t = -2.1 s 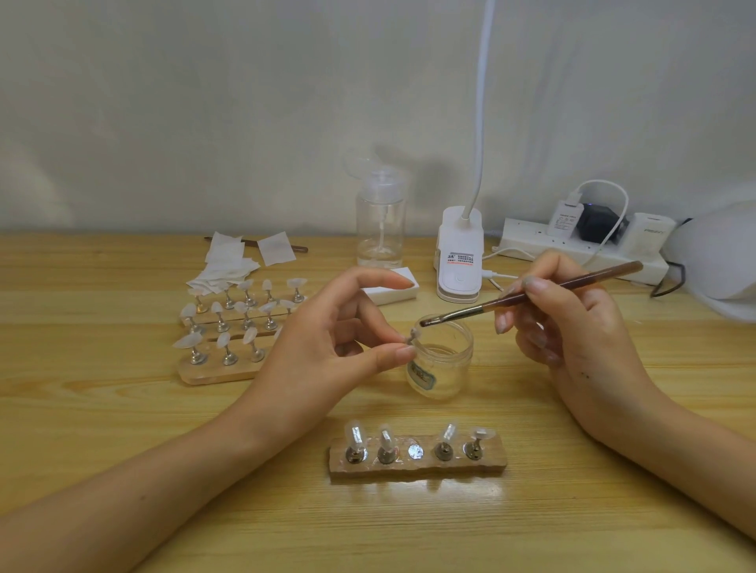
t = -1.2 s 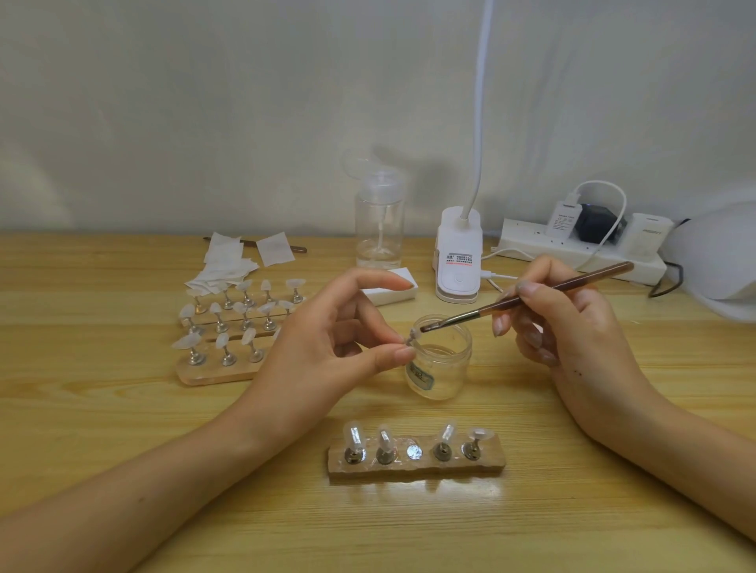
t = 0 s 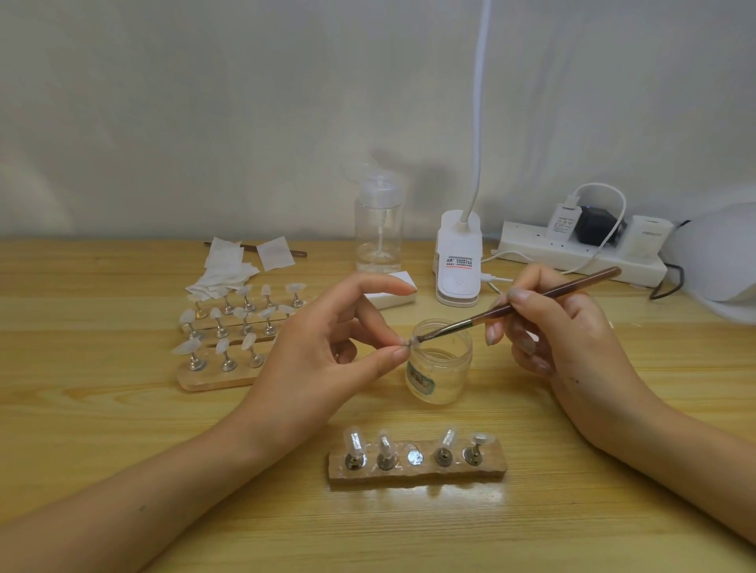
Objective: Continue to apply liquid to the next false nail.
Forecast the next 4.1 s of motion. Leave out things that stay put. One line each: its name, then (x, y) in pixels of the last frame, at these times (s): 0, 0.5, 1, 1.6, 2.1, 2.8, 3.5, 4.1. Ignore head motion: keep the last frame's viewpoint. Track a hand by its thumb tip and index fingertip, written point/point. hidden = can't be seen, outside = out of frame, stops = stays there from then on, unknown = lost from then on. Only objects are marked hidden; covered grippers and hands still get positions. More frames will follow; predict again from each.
false nail on metal holder: (410, 343) (411, 343) (411, 343) (411, 344) (411, 344) (410, 345) (410, 344) (393, 289)
left hand: (406, 347)/(412, 287) (409, 347)/(411, 286) (409, 348)/(412, 286) (409, 349)/(412, 289) (409, 351)/(412, 289) (408, 349)/(411, 287) (406, 347)/(411, 288) (403, 299)/(386, 222)
right hand: (500, 284)/(511, 310) (511, 282)/(514, 304) (508, 282)/(515, 306) (508, 282)/(516, 305) (505, 288)/(511, 308) (516, 286)/(518, 306) (502, 287)/(507, 310) (516, 282)/(523, 302)

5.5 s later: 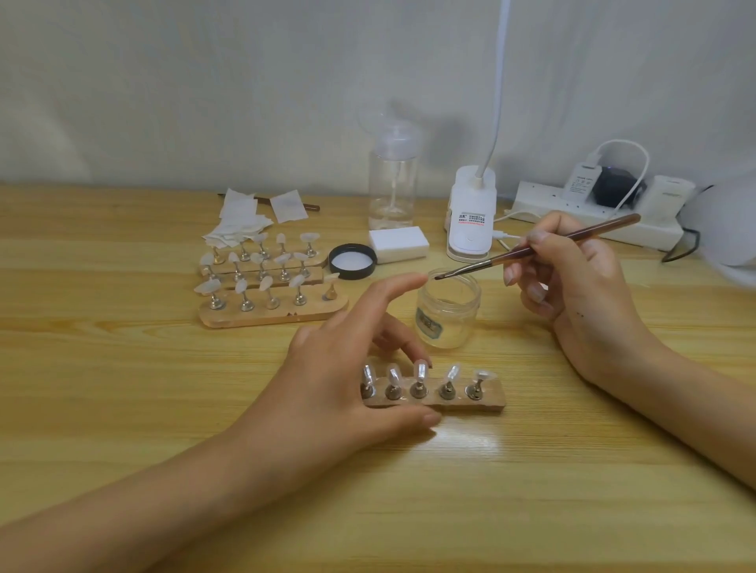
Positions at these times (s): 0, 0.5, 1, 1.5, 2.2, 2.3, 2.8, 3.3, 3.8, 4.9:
false nail on metal holder: (449, 384) (449, 384) (449, 384) (468, 377) (465, 275) (435, 232) (397, 289) (399, 314) (415, 264) (420, 287)
wooden magnetic nail stand block: (423, 395) (423, 395) (432, 397) (444, 385) stops
left hand: (454, 412)/(439, 265) (454, 420)/(465, 273) (469, 402)/(513, 286) (503, 382)/(518, 285) (491, 269)/(503, 173) (459, 230)/(444, 140) (408, 295)/(392, 226) (403, 310)/(404, 237) (428, 264)/(414, 168) (421, 288)/(405, 187)
right hand: (526, 231)/(531, 249) (529, 229)/(532, 243) (532, 227)/(539, 242) (539, 227)/(544, 242) (546, 229)/(556, 243) (543, 228)/(555, 241) (547, 227)/(555, 241) (547, 229)/(557, 242) (544, 225)/(554, 243) (518, 232)/(531, 253)

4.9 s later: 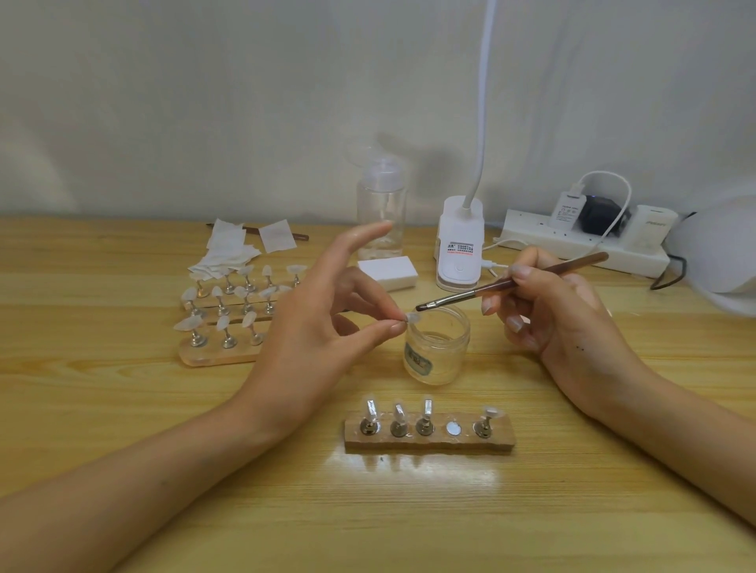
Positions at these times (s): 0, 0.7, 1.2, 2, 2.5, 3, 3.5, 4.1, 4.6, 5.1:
left hand: (408, 323)/(391, 222) (407, 318)/(397, 228) (404, 321)/(400, 231) (407, 320)/(405, 235) (408, 321)/(406, 238) (408, 325)/(409, 241) (411, 328)/(408, 247) (418, 335)/(409, 246) (417, 334)/(409, 251) (418, 335)/(408, 253)

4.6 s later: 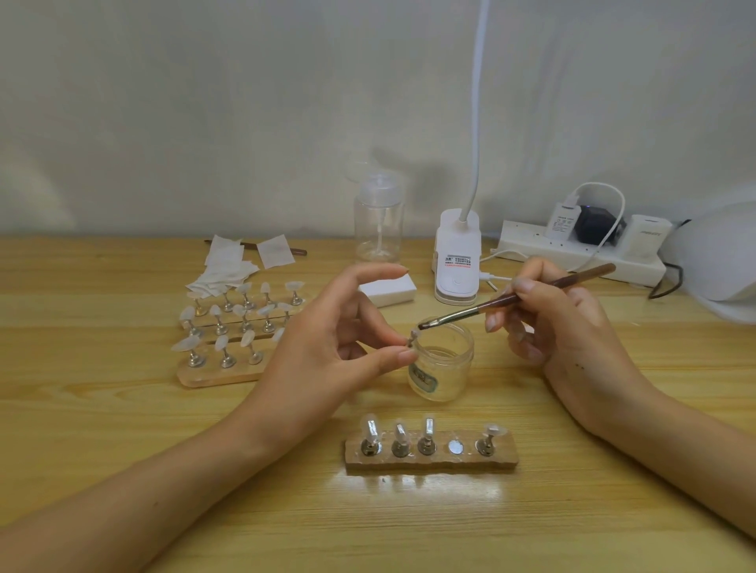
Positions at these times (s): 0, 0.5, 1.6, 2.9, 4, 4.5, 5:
left hand: (417, 351)/(407, 268) (417, 352)/(406, 269) (418, 352)/(400, 254) (422, 346)/(410, 257) (410, 334)/(416, 268) stops

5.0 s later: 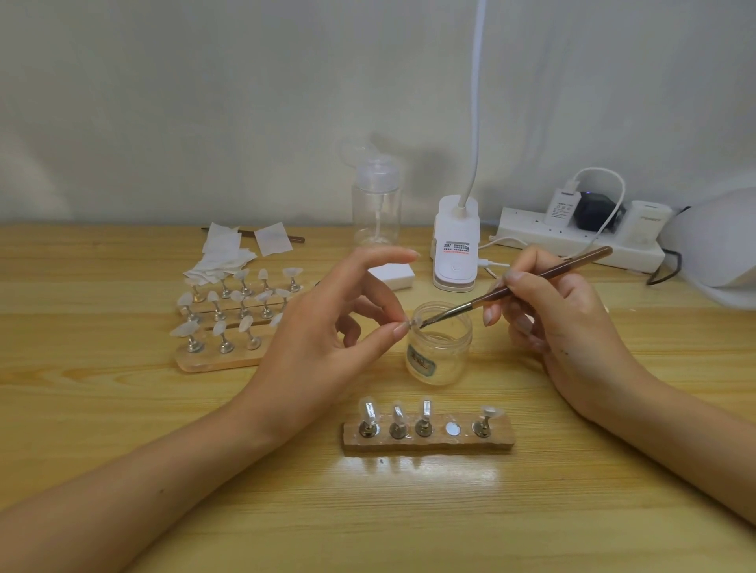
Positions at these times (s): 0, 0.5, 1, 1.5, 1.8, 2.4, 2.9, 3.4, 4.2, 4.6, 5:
right hand: (501, 268)/(513, 289) (515, 264)/(522, 284) (510, 261)/(521, 283) (510, 264)/(518, 284) (509, 265)/(516, 285) (511, 264)/(522, 285) (517, 267)/(522, 285) (502, 271)/(508, 291) (506, 263)/(520, 286) (509, 260)/(519, 285) (502, 264)/(514, 288)

